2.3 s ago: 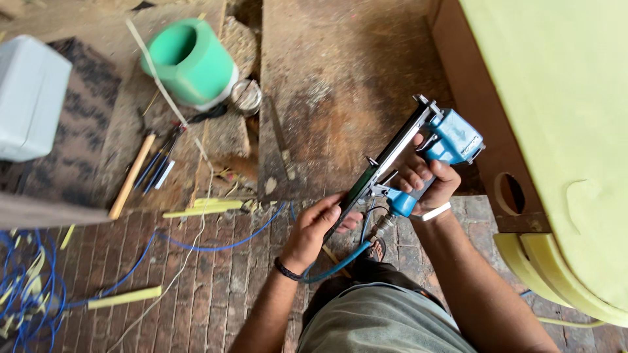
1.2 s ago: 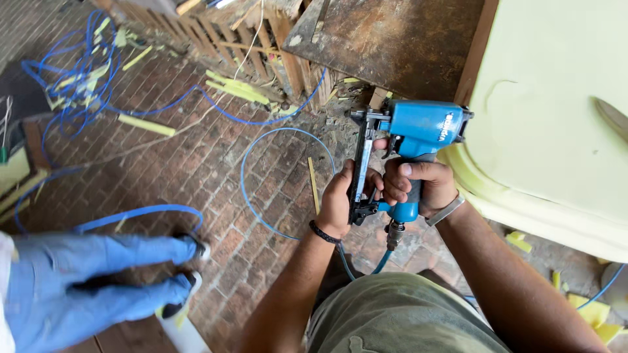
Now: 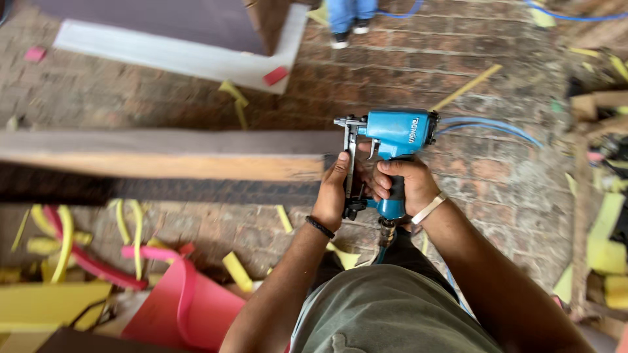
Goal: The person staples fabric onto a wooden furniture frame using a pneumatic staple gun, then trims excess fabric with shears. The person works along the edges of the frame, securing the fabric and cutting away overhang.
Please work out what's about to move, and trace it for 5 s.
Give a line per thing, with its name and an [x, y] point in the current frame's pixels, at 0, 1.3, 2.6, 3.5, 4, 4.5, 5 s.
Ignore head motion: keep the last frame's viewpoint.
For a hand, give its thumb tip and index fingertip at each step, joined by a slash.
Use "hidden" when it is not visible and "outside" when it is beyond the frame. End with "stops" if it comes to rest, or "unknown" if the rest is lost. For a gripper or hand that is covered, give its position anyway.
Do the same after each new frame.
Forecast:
blue pneumatic staple gun: [387, 155] [197, 166] [69, 121] [68, 189] [70, 180] [65, 205] [96, 204]
left hand: [341, 152]/[361, 168] [171, 176]/[194, 186] [52, 177]/[55, 164] [24, 161]/[24, 154] outside [93, 158]/[109, 161] [69, 186]/[76, 168]
right hand: [386, 164]/[364, 148] [188, 171]/[195, 175] [59, 128]/[68, 132] [65, 177]/[69, 187] [66, 168]/[75, 172] [55, 194]/[64, 199] [80, 192]/[86, 196]

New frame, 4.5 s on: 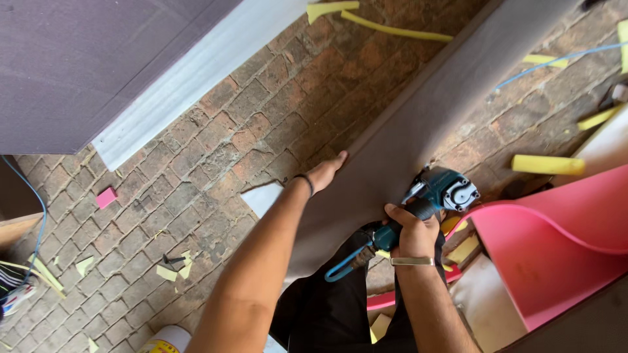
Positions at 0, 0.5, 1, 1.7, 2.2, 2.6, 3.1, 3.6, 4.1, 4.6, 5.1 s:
blue pneumatic staple gun: [424, 204] [407, 193] [374, 225] [435, 170] [485, 125] [483, 130] [457, 130] [428, 172] [396, 198] [381, 217] [485, 169]
left hand: [341, 150]/[342, 150] [365, 200]/[359, 165] [341, 203]/[346, 164] [335, 167]/[324, 148] [379, 110]/[379, 110] [370, 118]/[380, 119] [422, 141]/[435, 100] [404, 144]/[423, 103] [343, 202]/[350, 163] [322, 222]/[326, 186] [340, 148]/[316, 139]
right hand: [390, 209]/[406, 203] [371, 201]/[383, 198] [364, 240]/[365, 229] [411, 167]/[414, 169] [443, 131]/[464, 126] [446, 136]/[467, 129] [424, 136]/[436, 132] [415, 181]/[420, 170] [386, 212]/[388, 199] [374, 234]/[375, 220] [468, 173]/[465, 176]

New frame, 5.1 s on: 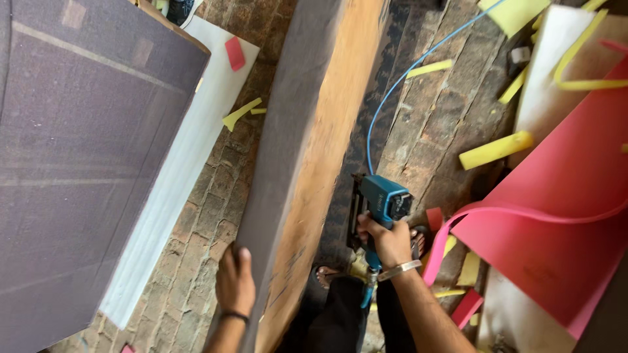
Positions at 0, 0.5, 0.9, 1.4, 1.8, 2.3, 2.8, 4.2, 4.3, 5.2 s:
blue pneumatic staple gun: [377, 210] [345, 111] [340, 103] [366, 108] [365, 117] [357, 150] [343, 172] [369, 129] [369, 90] [375, 47]
left hand: [243, 249]/[231, 245] [257, 189]/[273, 196] [272, 159]/[289, 162] [294, 105]/[287, 83] [300, 127]/[289, 98] [314, 141]/[308, 100] [306, 165]/[295, 116] [254, 211]/[250, 214] [253, 194]/[259, 204] [293, 68]/[298, 69]
right hand: [363, 221]/[364, 224] [311, 121]/[332, 119] [313, 122]/[335, 118] [334, 128]/[349, 119] [335, 133]/[350, 126] [344, 160]/[349, 157] [336, 183]/[337, 182] [348, 134]/[352, 138] [335, 94]/[345, 102] [342, 64]/[356, 57]

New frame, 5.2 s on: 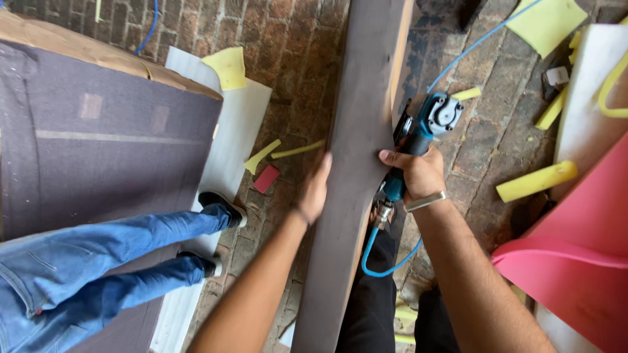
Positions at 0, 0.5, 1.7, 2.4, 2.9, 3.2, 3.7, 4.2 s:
blue pneumatic staple gun: [419, 135] [411, 138] [405, 179] [385, 231] [408, 222] [413, 160] [418, 145] [432, 179]
left hand: [327, 155]/[327, 141] [372, 126]/[353, 88] [359, 184]/[340, 135] [347, 254]/[325, 211] [346, 266]/[325, 222] [353, 261]/[332, 216] [359, 257]/[341, 211] [367, 246]/[352, 206]
right hand: [383, 155]/[397, 145] [376, 157]/[391, 146] [399, 191]/[391, 183] [383, 246]/[379, 239] [399, 239]/[401, 231] [408, 185]/[419, 191] [417, 165]/[435, 159] [429, 203]/[449, 206]

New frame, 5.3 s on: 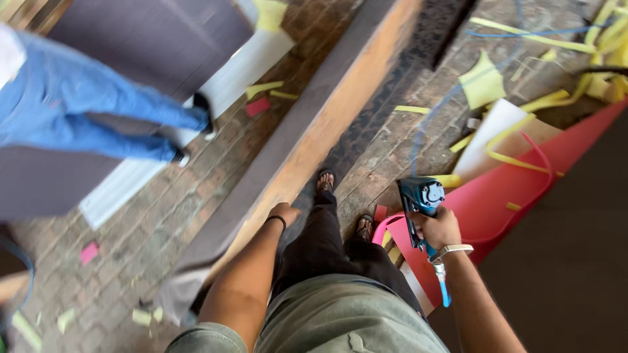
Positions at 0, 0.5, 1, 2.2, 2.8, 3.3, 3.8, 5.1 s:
blue pneumatic staple gun: [420, 206] [378, 214] [313, 213] outside outside outside outside outside
left hand: [299, 210]/[290, 207] [282, 253]/[278, 250] [261, 283]/[259, 278] [436, 94]/[434, 90] outside outside outside outside
right hand: [412, 215]/[419, 222] [375, 225]/[383, 227] [317, 225]/[329, 223] outside outside outside outside outside

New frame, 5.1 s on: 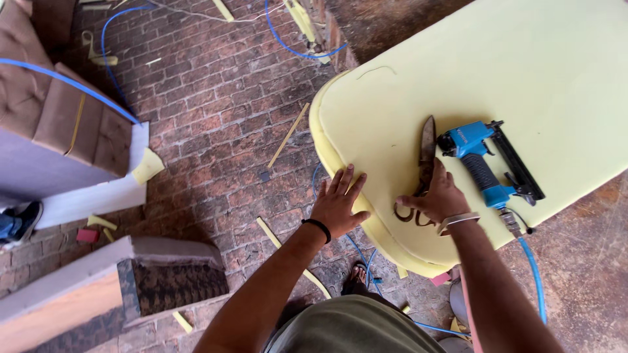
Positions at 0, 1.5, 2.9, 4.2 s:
large metal shears: [425, 175] outside outside outside
left hand: [367, 216]/[362, 176] outside outside outside
right hand: [398, 204]/[440, 156] outside outside outside

